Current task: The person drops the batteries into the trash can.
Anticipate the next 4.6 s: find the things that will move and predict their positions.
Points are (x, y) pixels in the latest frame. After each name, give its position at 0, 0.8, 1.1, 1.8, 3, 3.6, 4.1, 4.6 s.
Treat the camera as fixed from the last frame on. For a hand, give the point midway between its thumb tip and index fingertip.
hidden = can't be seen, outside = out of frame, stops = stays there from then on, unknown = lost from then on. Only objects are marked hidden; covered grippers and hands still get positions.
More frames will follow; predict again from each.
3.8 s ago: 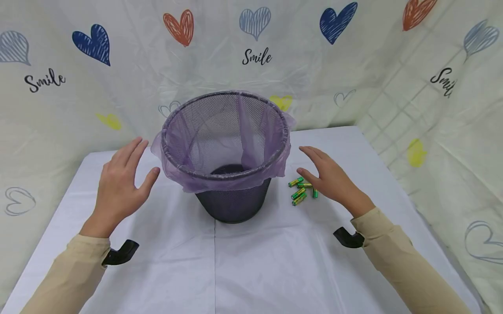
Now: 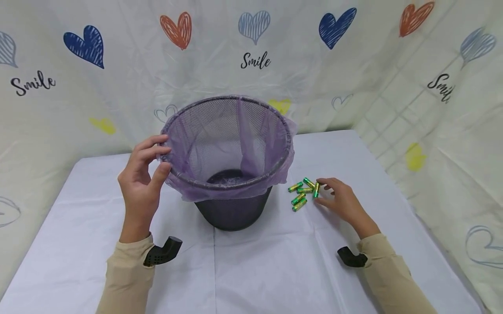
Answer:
green and yellow battery: (317, 189) (309, 167) (308, 160) (305, 143) (266, 127) (264, 130) (261, 133) hidden
right hand: (323, 191) (317, 168) (316, 161) (314, 145) (277, 127) (276, 130) (275, 131) (278, 132)

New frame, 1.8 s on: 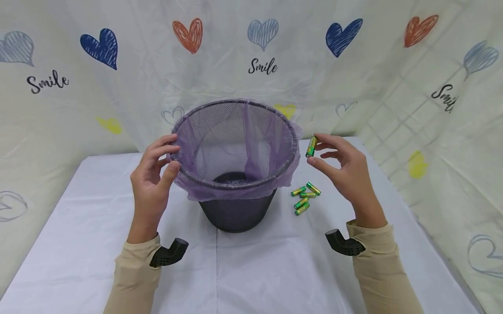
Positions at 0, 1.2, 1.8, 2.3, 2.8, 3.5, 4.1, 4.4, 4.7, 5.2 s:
green and yellow battery: (311, 147) (276, 130) (274, 132) (271, 135) hidden hidden hidden hidden hidden hidden
right hand: (320, 149) (284, 130) (283, 133) (282, 134) (286, 135) (307, 137) (315, 143) (316, 146) (319, 150) (326, 159)

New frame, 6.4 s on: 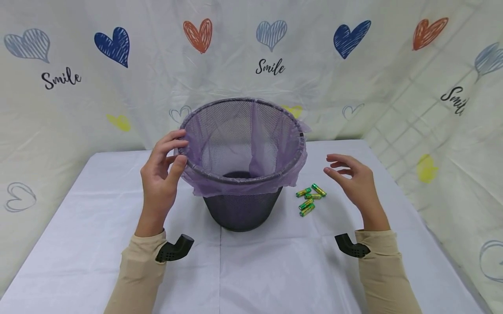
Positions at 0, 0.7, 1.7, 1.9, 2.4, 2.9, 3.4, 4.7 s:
right hand: (333, 163) (333, 165) (331, 167) (330, 168) (329, 169) (329, 170) (329, 171) (329, 175)

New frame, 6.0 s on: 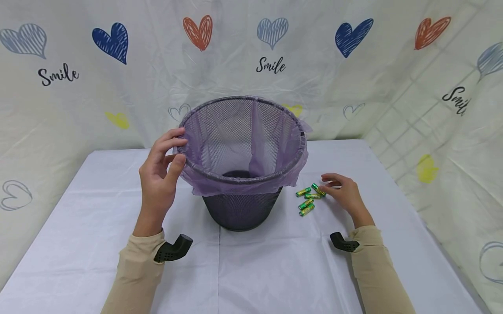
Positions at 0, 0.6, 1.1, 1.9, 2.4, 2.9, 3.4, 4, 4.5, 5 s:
green and yellow battery: (318, 189) (318, 189) (323, 189) (321, 187) (323, 184) (323, 182) (322, 179) (323, 175) (324, 172) (324, 169)
right hand: (328, 181) (327, 184) (329, 187) (328, 186) (329, 183) (330, 181) (329, 178) (330, 175) (331, 172) (331, 170)

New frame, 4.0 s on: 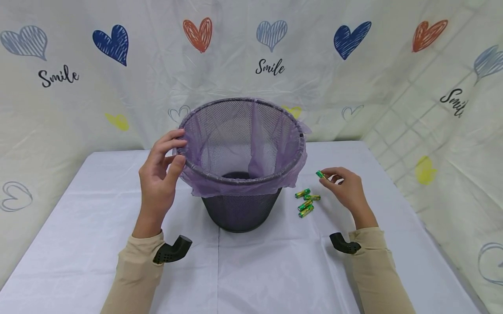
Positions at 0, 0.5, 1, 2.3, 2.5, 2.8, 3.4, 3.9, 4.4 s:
green and yellow battery: (322, 176) (323, 173) (323, 170) (324, 166) stops
right hand: (329, 176) (330, 173) (330, 171) (331, 168) stops

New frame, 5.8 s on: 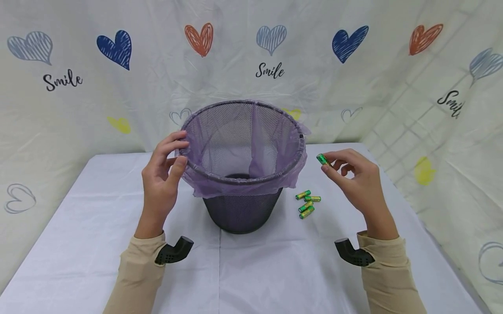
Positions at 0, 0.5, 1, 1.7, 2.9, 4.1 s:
green and yellow battery: (323, 160) (322, 157) (322, 154) (319, 151) (316, 145) (309, 138)
right hand: (331, 163) (331, 160) (330, 157) (327, 154) (324, 147) (317, 141)

